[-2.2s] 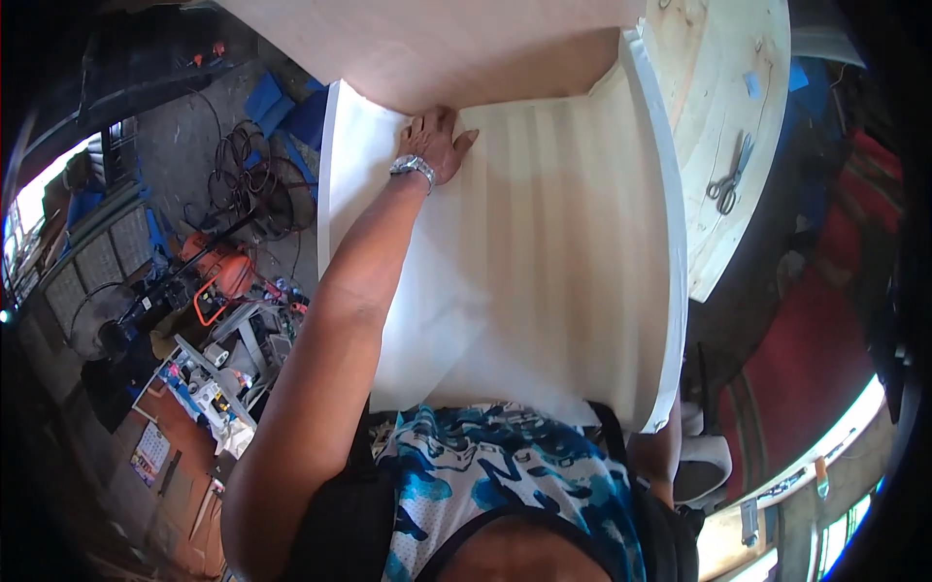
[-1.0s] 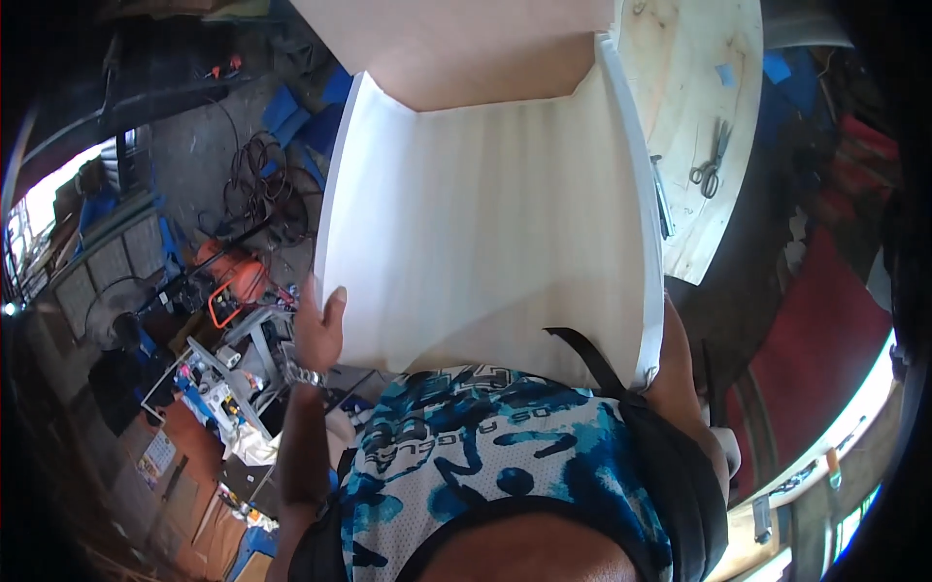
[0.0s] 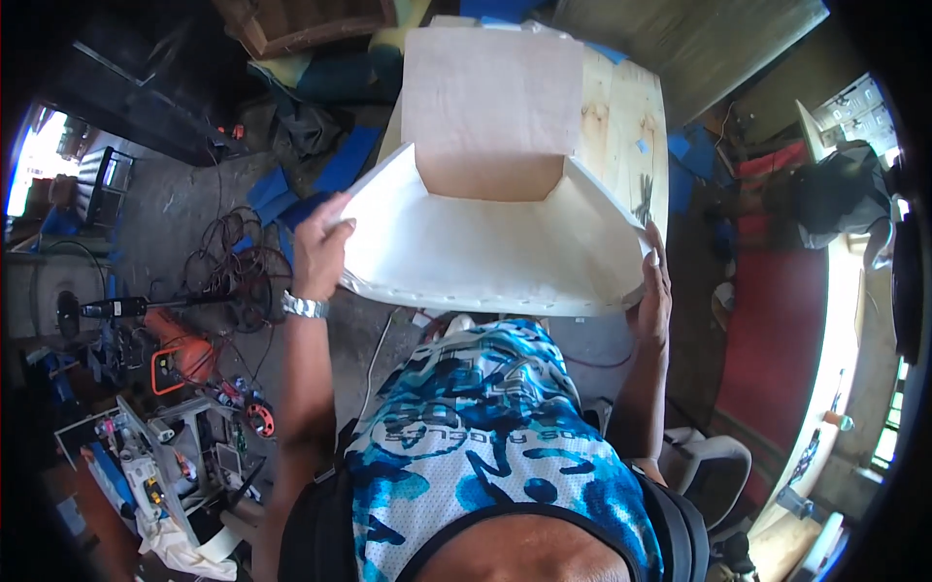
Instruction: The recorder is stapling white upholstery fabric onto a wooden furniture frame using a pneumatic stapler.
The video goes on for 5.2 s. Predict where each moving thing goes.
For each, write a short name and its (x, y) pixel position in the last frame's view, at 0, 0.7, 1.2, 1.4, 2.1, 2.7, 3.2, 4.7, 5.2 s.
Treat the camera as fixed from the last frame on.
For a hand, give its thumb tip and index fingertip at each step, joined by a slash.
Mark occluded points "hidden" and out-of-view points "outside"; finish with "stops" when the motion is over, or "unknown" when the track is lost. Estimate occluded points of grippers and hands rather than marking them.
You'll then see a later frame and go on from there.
wooden chair frame with white upholstery: (492, 211) (462, 233) (442, 254) (431, 248) (459, 258) (446, 260) (451, 250) (469, 223) (458, 214)
left hand: (350, 218)/(346, 194) (290, 109)/(302, 118) (271, 125)/(283, 137) (274, 114)/(285, 126) (226, 110)/(254, 102) (262, 127)/(275, 135) (265, 122)/(293, 125) (292, 142)/(308, 124) (283, 118)/(298, 133)
right hand: (651, 254)/(647, 224) (663, 246)/(599, 249) (510, 210)/(502, 230) (423, 194)/(430, 204) (355, 186)/(360, 213) (568, 349)/(548, 303) (569, 293)/(543, 302) (558, 259)/(545, 302) (580, 287)/(562, 247)

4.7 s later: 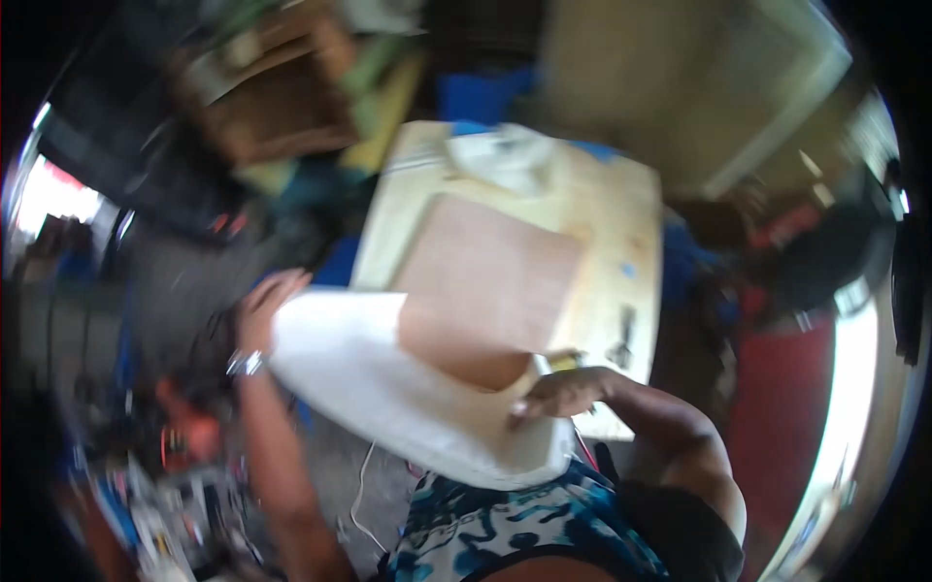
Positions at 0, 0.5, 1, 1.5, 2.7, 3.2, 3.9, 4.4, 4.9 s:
wooden chair frame with white upholstery: (444, 364) (437, 345) (411, 375) (398, 425) (407, 433) (403, 430) (384, 442) (401, 473) (443, 419)
left hand: (288, 294)/(300, 275) (278, 270)/(293, 280) (258, 320)/(272, 307) (248, 406)/(269, 390) (276, 441)/(289, 419) (276, 450)/(289, 428) (267, 393)/(299, 379) (279, 461)/(280, 422) (421, 421)/(401, 381)
right hand: (517, 398)/(512, 425) (522, 440)/(513, 400) (494, 479)/(491, 457) (284, 467)/(323, 438) (425, 521)/(450, 498) (517, 441)/(525, 420) (576, 488)/(542, 456) (548, 466)/(552, 462) (478, 518)/(483, 519)

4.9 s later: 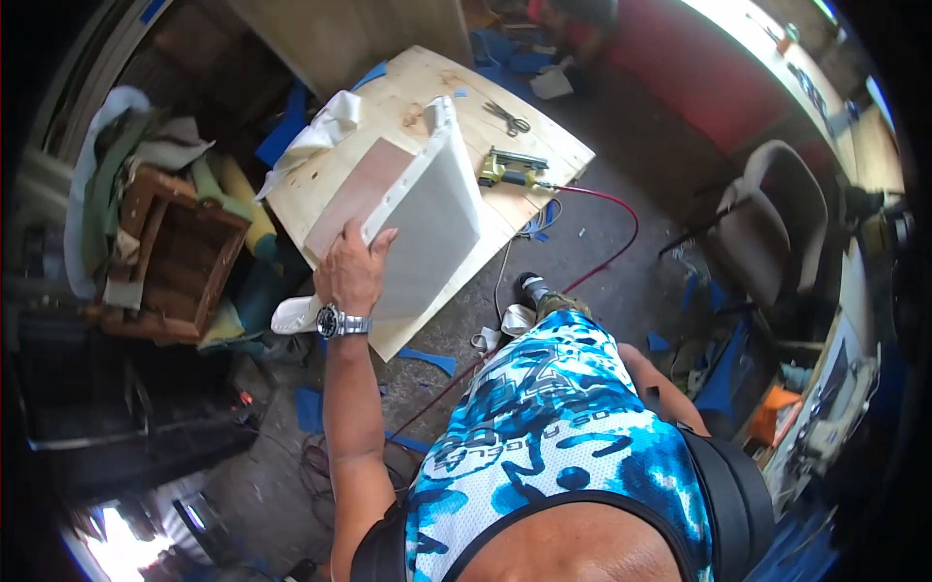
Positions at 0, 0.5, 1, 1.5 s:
wooden chair frame with white upholstery: (408, 218) (421, 235) (395, 274) (547, 201)
left hand: (393, 231)/(358, 229) (307, 246)/(295, 251) (258, 290)/(253, 286) (482, 578)/(257, 425)
right hand: (604, 347)/(609, 345) (546, 264)/(527, 282) (523, 261)/(494, 269) (630, 241)/(585, 266)

